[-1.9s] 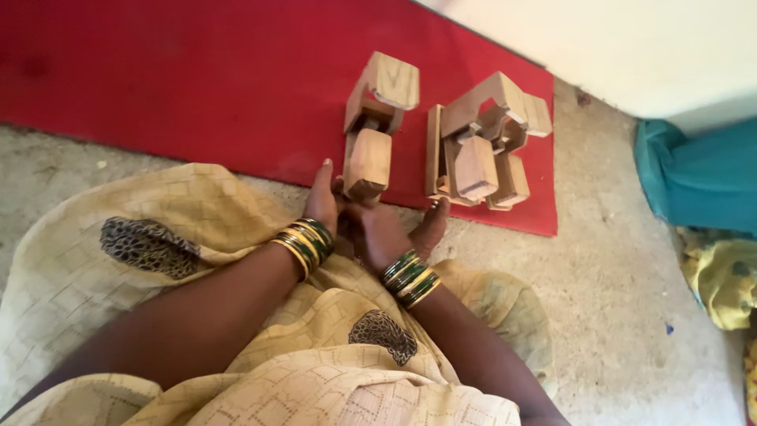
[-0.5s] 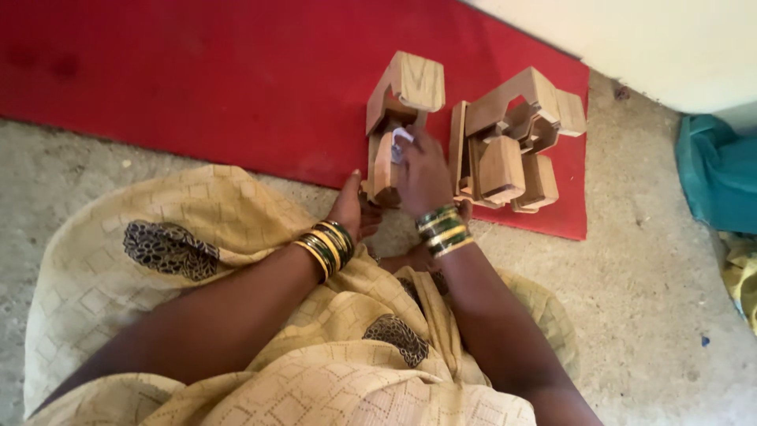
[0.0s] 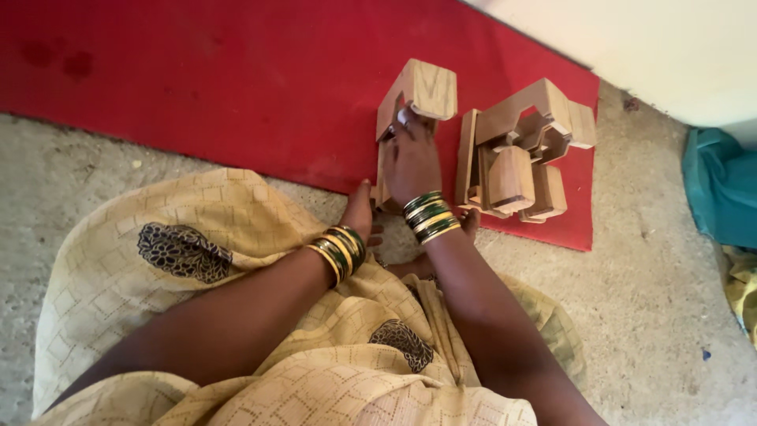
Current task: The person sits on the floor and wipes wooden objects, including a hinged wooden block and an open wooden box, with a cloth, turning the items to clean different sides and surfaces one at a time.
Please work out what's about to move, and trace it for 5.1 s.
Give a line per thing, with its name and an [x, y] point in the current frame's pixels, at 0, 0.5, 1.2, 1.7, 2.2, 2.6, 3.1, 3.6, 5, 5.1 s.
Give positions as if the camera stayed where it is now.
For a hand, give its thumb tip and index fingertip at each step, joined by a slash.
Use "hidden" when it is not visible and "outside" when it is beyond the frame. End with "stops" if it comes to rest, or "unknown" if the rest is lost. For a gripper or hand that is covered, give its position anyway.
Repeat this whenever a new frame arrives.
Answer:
small pale cloth: [402, 117] [398, 126] [380, 144] [373, 157] [377, 156] [377, 149] [388, 142] [377, 147] [371, 151] [372, 151]
left hand: [365, 180]/[371, 195] [364, 178]/[369, 184] [366, 178]/[380, 186] [373, 173]/[390, 183] [397, 196]/[377, 185] [392, 188]/[379, 185] [399, 196]/[380, 186] stops
right hand: [391, 141]/[397, 122] [400, 136]/[401, 121] [380, 141]/[390, 138] [377, 154]/[382, 153] [390, 146]/[386, 140] [375, 147]/[381, 153] [413, 135]/[417, 132] [397, 136]/[411, 132] [383, 142]/[393, 135] [390, 140]/[399, 134]

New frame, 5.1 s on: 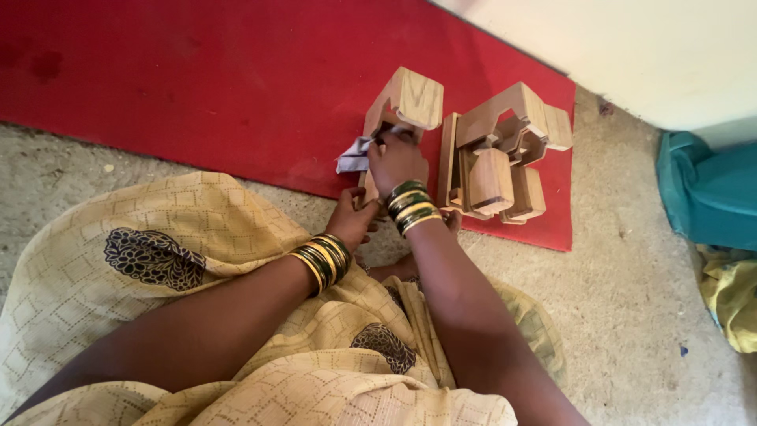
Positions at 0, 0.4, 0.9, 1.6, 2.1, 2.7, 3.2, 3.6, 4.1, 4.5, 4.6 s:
small pale cloth: [355, 155] [353, 156] [363, 149] [359, 151] [361, 149] [378, 143] [373, 147] stops
right hand: [373, 144]/[382, 138] [367, 147]/[380, 141] [397, 133]/[403, 135] [370, 153]/[379, 144] [367, 150]/[395, 122] [409, 140]/[415, 149] [398, 144]/[401, 147] [399, 149]/[407, 131] [397, 147]/[403, 156] [397, 145]/[395, 150] [396, 146]/[398, 147]

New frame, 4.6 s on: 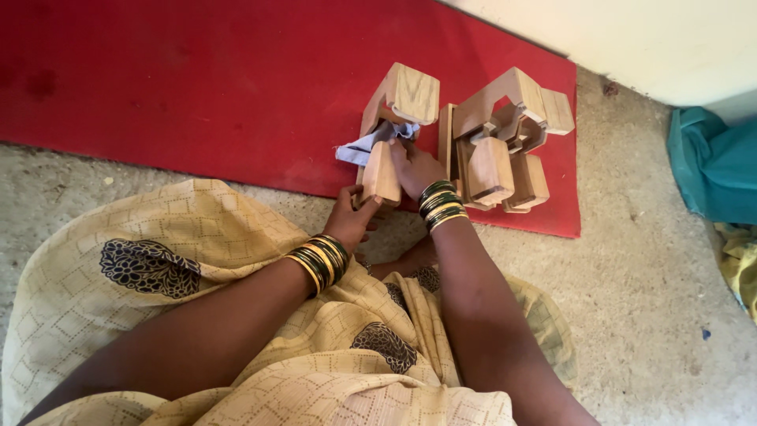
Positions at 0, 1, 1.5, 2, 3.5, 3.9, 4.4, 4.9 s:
small pale cloth: [370, 141] [366, 144] [376, 140] [403, 205] [398, 142] [388, 139] [396, 152] [370, 223]
left hand: [380, 198]/[363, 189] [379, 199]/[364, 191] [377, 197]/[363, 190] [393, 226]/[385, 179] [361, 203]/[349, 175] [359, 205]/[346, 177] [358, 203]/[346, 176] [356, 196]/[346, 172]
right hand: [394, 141]/[397, 143] [396, 139]/[398, 150] [395, 149]/[400, 154] [412, 181]/[411, 191] [400, 161]/[395, 139] [395, 165]/[387, 139] [391, 175]/[386, 158] [378, 237]/[373, 213]

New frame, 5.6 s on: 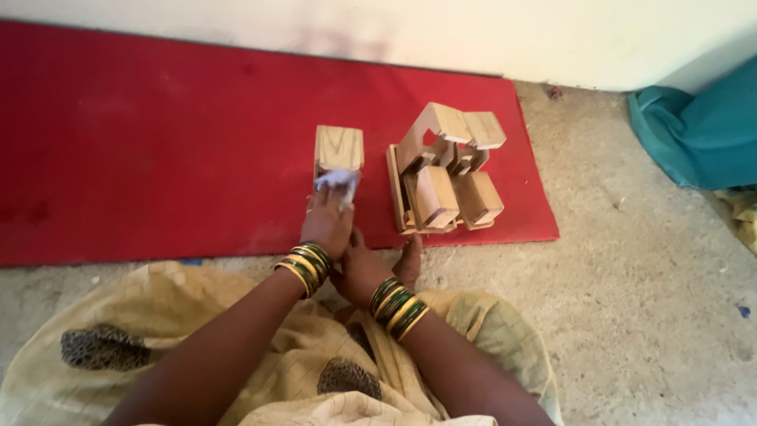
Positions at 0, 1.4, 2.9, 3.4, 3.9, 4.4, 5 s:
wooden toy truck: [337, 183] [323, 198] stops
small pale cloth: [338, 182] [295, 211] [284, 188] [291, 215] [304, 206] [318, 197] [323, 202]
left hand: [355, 198]/[345, 176] [287, 198]/[294, 214] [302, 213]/[294, 191] [296, 213]/[294, 207] [341, 210]/[331, 179] [341, 217]/[339, 207] [312, 201]/[314, 195]
right hand: [331, 275]/[330, 240] [325, 287]/[322, 225] [321, 290]/[319, 224] [321, 289]/[316, 225] [320, 289]/[328, 241] [325, 288]/[322, 238] [327, 277]/[318, 225]

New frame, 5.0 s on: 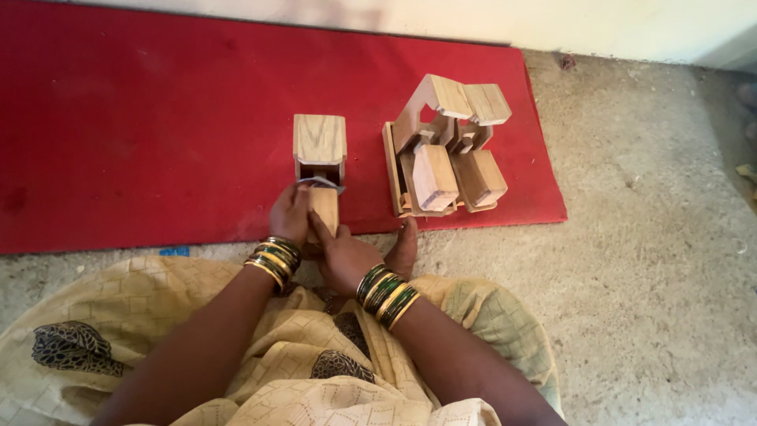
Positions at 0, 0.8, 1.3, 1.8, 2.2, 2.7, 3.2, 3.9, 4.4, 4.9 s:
wooden toy truck: [321, 179] [320, 179] [320, 179] [325, 181] [313, 192] [317, 210] [317, 207] [305, 202] [325, 203] [315, 213]
small pale cloth: [319, 183] [329, 209] [323, 206] [353, 197] [352, 195] [369, 177] [363, 191] [373, 172] [259, 188] [332, 162]
left hand: [307, 183]/[310, 177] [312, 221]/[303, 206] [316, 229]/[301, 191] [338, 220]/[315, 196] [309, 227]/[316, 218] [315, 258]/[304, 220] [314, 248]/[311, 220] [303, 229]/[315, 234] [302, 224]/[303, 203] [312, 234]/[271, 184]
right hand: [324, 262]/[314, 208] [362, 206]/[354, 198] [347, 224]/[337, 204] [346, 222]/[345, 209] [359, 197]/[360, 186] [359, 172]/[370, 157] [369, 171]/[365, 169] [394, 157]/[390, 161] [277, 237]/[268, 222] [326, 204]/[320, 181]

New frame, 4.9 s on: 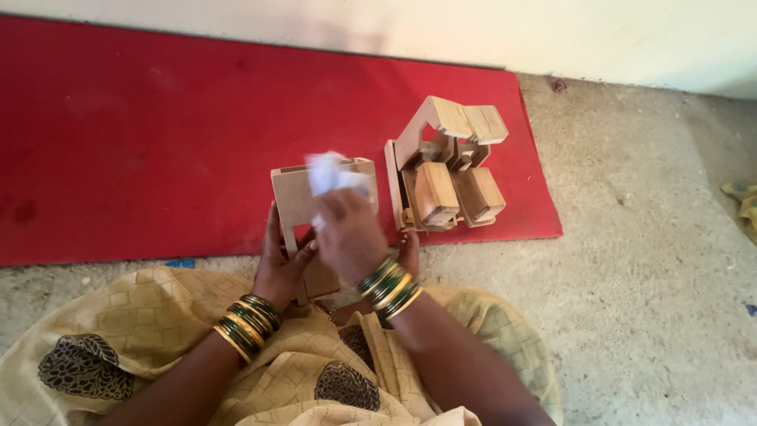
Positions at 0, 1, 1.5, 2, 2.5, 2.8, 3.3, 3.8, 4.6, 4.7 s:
wooden toy truck: [317, 227] [349, 208] [295, 198] [321, 201] [324, 203] [334, 210] [344, 219] [338, 215] [327, 203] [327, 200]
small pale cloth: [335, 178] [399, 159] [398, 198] [320, 200] [327, 201] [308, 214] [314, 228] [308, 219] [325, 192] [320, 196]
left hand: [314, 248]/[274, 198] [310, 254]/[278, 195] [291, 223]/[302, 227] [293, 226]/[324, 241] [301, 230]/[326, 246] [303, 237]/[326, 248] [315, 247]/[336, 257] [312, 235]/[326, 242] [300, 224]/[326, 233] [298, 221]/[326, 230]
right hand: [328, 219]/[323, 196] [404, 177]/[405, 164] [412, 186]/[408, 176] [326, 218]/[315, 198] [324, 211]/[327, 190] [305, 232]/[310, 204] [305, 240]/[315, 226] [308, 229]/[309, 213] [322, 211]/[322, 200] [335, 205]/[333, 195]

